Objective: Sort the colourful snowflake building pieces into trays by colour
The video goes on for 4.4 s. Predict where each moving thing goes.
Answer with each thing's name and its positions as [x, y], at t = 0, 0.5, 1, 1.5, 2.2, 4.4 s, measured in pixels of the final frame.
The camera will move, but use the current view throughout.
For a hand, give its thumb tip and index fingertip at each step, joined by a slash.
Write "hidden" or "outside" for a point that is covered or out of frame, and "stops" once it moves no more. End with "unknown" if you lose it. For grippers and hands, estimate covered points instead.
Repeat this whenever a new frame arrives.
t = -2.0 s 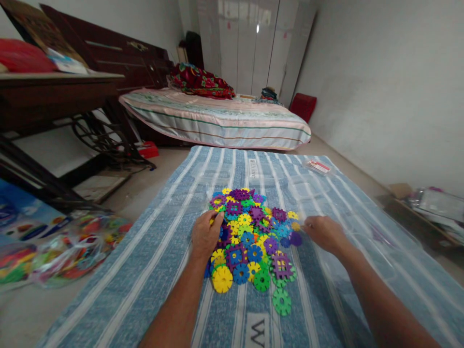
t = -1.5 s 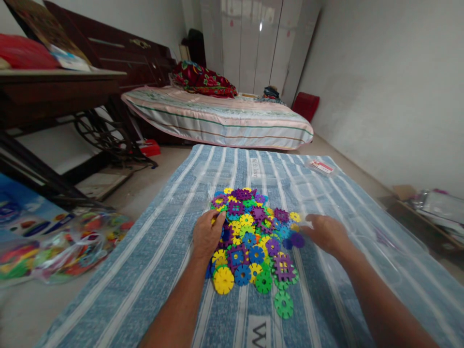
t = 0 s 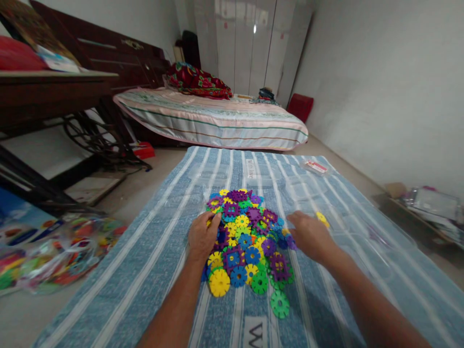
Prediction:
round purple snowflake piece: [291, 243] [290, 246] [289, 249] [378, 234] [369, 227] [369, 227]
right hand: [296, 228]/[289, 225] [293, 247]/[284, 242] [294, 250]/[287, 256] [387, 215]/[381, 218] [298, 202]/[299, 191] [283, 231]/[281, 231]

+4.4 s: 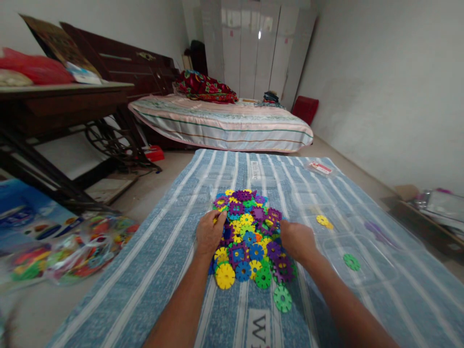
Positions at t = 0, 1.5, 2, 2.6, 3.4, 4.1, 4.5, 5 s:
blue snowflake piece: hidden [287, 225] [314, 196] stops
blue snowflake piece: [256, 252] [256, 252] [256, 252] [257, 251] [262, 252] [319, 200] stops
small yellow snowflake piece: hidden hidden hidden hidden hidden hidden [287, 247] [299, 227]
right hand: [286, 228]/[284, 229] [290, 231]/[292, 237] [280, 235]/[280, 238] [260, 258]/[260, 250] [269, 249]/[267, 254] [286, 236]/[285, 241] [283, 246]/[284, 251] [305, 229]/[303, 232]

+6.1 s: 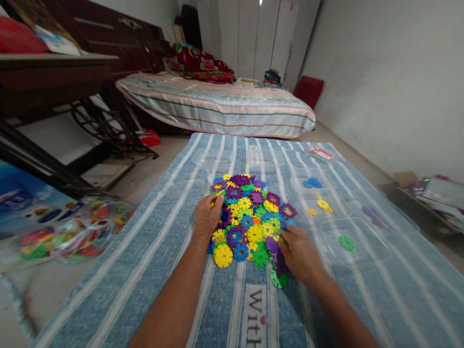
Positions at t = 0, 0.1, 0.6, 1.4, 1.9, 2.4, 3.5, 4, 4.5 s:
yellow snowflake piece: hidden hidden [279, 240] [311, 205] stops
round purple snowflake piece: [271, 244] [271, 244] [271, 244] [266, 251] [278, 244] [360, 212] stops
square purple lattice piece: [281, 264] [281, 264] [281, 264] [281, 264] [281, 264] [281, 264] [315, 242] [375, 217] [375, 217]
right hand: [282, 242]/[280, 242] [281, 242]/[279, 244] [282, 242]/[284, 249] [268, 252]/[270, 245] [280, 246]/[273, 249] [383, 199]/[384, 204] [315, 244]/[309, 244] [385, 197]/[383, 202] [289, 260]/[279, 250]

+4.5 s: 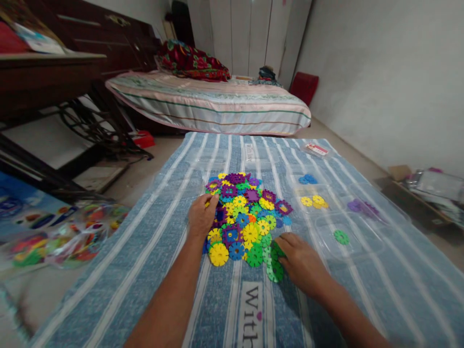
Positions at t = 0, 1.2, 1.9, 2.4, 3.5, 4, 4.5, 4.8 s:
green snowflake piece: [278, 248] [333, 232] [333, 232] hidden hidden hidden hidden hidden
green snowflake piece: [270, 256] [271, 259] [278, 256] [331, 239] hidden [325, 235] stops
green snowflake piece: [275, 272] [275, 272] [275, 272] [275, 272] [335, 234] stops
right hand: [285, 257]/[275, 247] [272, 264]/[268, 251] [283, 260]/[274, 250] [321, 237]/[324, 233] [326, 233]/[329, 228] [279, 251]/[279, 246] [235, 233]/[234, 231] [238, 232]/[237, 231]

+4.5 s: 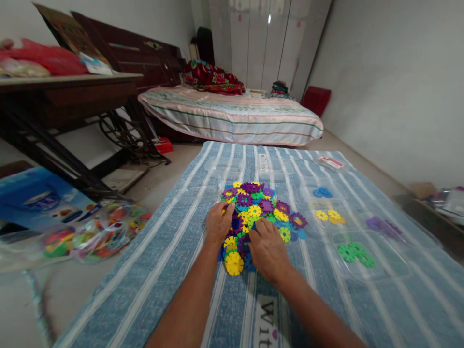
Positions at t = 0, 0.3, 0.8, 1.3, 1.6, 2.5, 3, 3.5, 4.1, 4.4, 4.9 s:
square purple lattice piece: [245, 246] [247, 245] [326, 215] [390, 229] [390, 229] hidden hidden hidden hidden hidden hidden
small yellow snowflake piece: hidden hidden [336, 211] [330, 214] [326, 216] hidden hidden hidden hidden hidden hidden
square purple lattice piece: [298, 220] [298, 220] [298, 220] [298, 220] [298, 220] [350, 201] [375, 223] [375, 223] [375, 223] hidden hidden
square purple lattice piece: [283, 207] [283, 207] [283, 207] [283, 207] [283, 207] [283, 207] [283, 207] [282, 205] [290, 206] [374, 200] [379, 212]
right hand: [252, 240]/[250, 238] [254, 240]/[253, 239] [338, 214]/[337, 214] [406, 211]/[418, 226] [326, 216]/[326, 218] [350, 207]/[350, 211] [363, 207]/[368, 213] [285, 210]/[285, 212] [297, 209]/[295, 216] [375, 203]/[375, 208] [344, 212]/[343, 215]

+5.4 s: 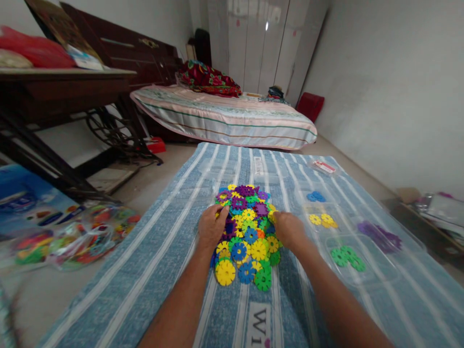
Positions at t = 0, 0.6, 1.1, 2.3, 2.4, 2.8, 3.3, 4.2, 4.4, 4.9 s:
small yellow snowflake piece: [294, 218] [296, 207] hidden hidden hidden hidden hidden hidden hidden hidden
green snowflake piece: hidden hidden hidden hidden hidden [274, 217] [274, 227] [272, 223] [272, 222] [269, 225]
left hand: [226, 208]/[227, 211] [227, 208]/[226, 211] [227, 208]/[226, 211] [227, 208]/[226, 211] [227, 208]/[226, 211] [227, 208]/[226, 211] [226, 209]/[226, 212] [233, 213]/[233, 210] [241, 214]/[240, 208] [254, 214]/[251, 211]
right hand: [279, 222]/[276, 221] [306, 210]/[300, 206] [282, 222]/[277, 213] [284, 219]/[282, 211] [277, 222]/[274, 210] [275, 222]/[271, 213] [274, 228]/[272, 221] [270, 228]/[270, 216] [271, 227]/[273, 212] [266, 231]/[272, 213]

